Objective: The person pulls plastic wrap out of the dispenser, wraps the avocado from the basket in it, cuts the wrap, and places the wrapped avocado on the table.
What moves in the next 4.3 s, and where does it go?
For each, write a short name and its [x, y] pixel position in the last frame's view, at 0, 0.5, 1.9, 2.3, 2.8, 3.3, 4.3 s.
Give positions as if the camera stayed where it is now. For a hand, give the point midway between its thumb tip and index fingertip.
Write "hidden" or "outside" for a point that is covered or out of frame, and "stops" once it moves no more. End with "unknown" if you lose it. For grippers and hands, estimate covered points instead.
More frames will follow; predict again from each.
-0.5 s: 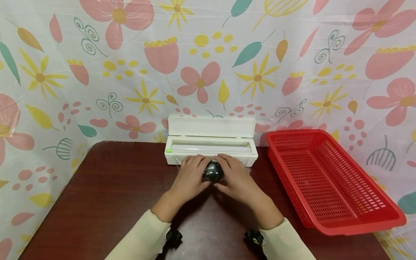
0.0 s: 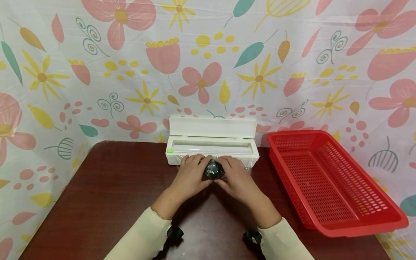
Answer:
dark green avocado: [213, 170] [215, 167] [213, 159] [212, 158] [212, 157] [213, 150] [215, 146]
clear plastic wrap sheet: [213, 162] [214, 161] [213, 156] [212, 154] [212, 153] [213, 149] [215, 145]
left hand: [218, 169] [218, 166] [215, 160] [214, 158] [214, 156] [215, 149] [216, 145]
right hand: [221, 170] [223, 167] [224, 160] [224, 158] [225, 156] [226, 150] [227, 145]

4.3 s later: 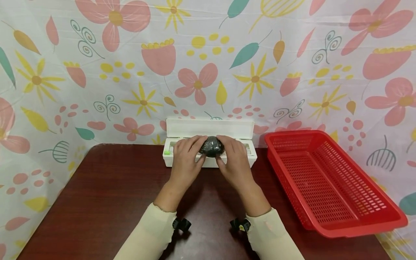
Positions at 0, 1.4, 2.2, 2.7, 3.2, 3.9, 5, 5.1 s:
dark green avocado: [212, 147] [213, 145] [212, 152] [212, 164] [211, 174] [210, 182] [208, 177] [208, 176]
clear plastic wrap sheet: [212, 146] [213, 144] [212, 150] [212, 161] [211, 170] [210, 178] [208, 175] [208, 174]
left hand: [214, 145] [214, 143] [213, 151] [214, 163] [215, 174] [212, 182] [209, 179] [209, 177]
right hand: [225, 146] [226, 144] [226, 151] [226, 163] [225, 175] [222, 183] [221, 177] [221, 176]

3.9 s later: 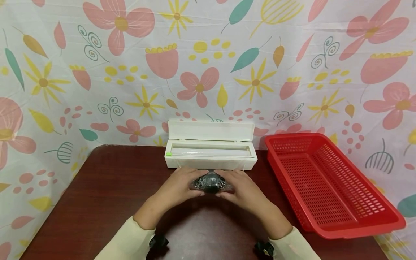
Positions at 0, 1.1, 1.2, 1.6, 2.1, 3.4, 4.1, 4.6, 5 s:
dark green avocado: [211, 183] [209, 178] [209, 177] [208, 172] [208, 170] [208, 172] [211, 169] stops
clear plastic wrap sheet: [211, 179] [209, 176] [209, 175] [207, 172] [207, 170] [200, 172] [225, 176] stops
left hand: [213, 183] [210, 180] [210, 178] [207, 176] [207, 172] [183, 153] [182, 152] stops
right hand: [223, 184] [221, 179] [222, 177] [221, 174] [222, 173] [220, 173] [221, 167] [209, 165] [196, 162]

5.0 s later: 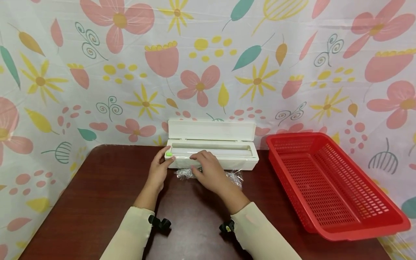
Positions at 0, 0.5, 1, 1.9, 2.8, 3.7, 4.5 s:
right hand: [197, 163] [185, 159] [180, 158] [177, 159] [176, 160] [177, 157] [178, 156]

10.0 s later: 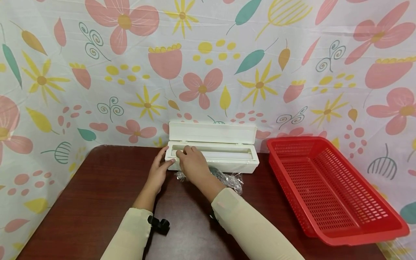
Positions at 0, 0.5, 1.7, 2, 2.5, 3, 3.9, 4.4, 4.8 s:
right hand: [186, 158] [187, 158] [190, 158] [191, 158] [192, 158] [194, 158] [195, 158] stops

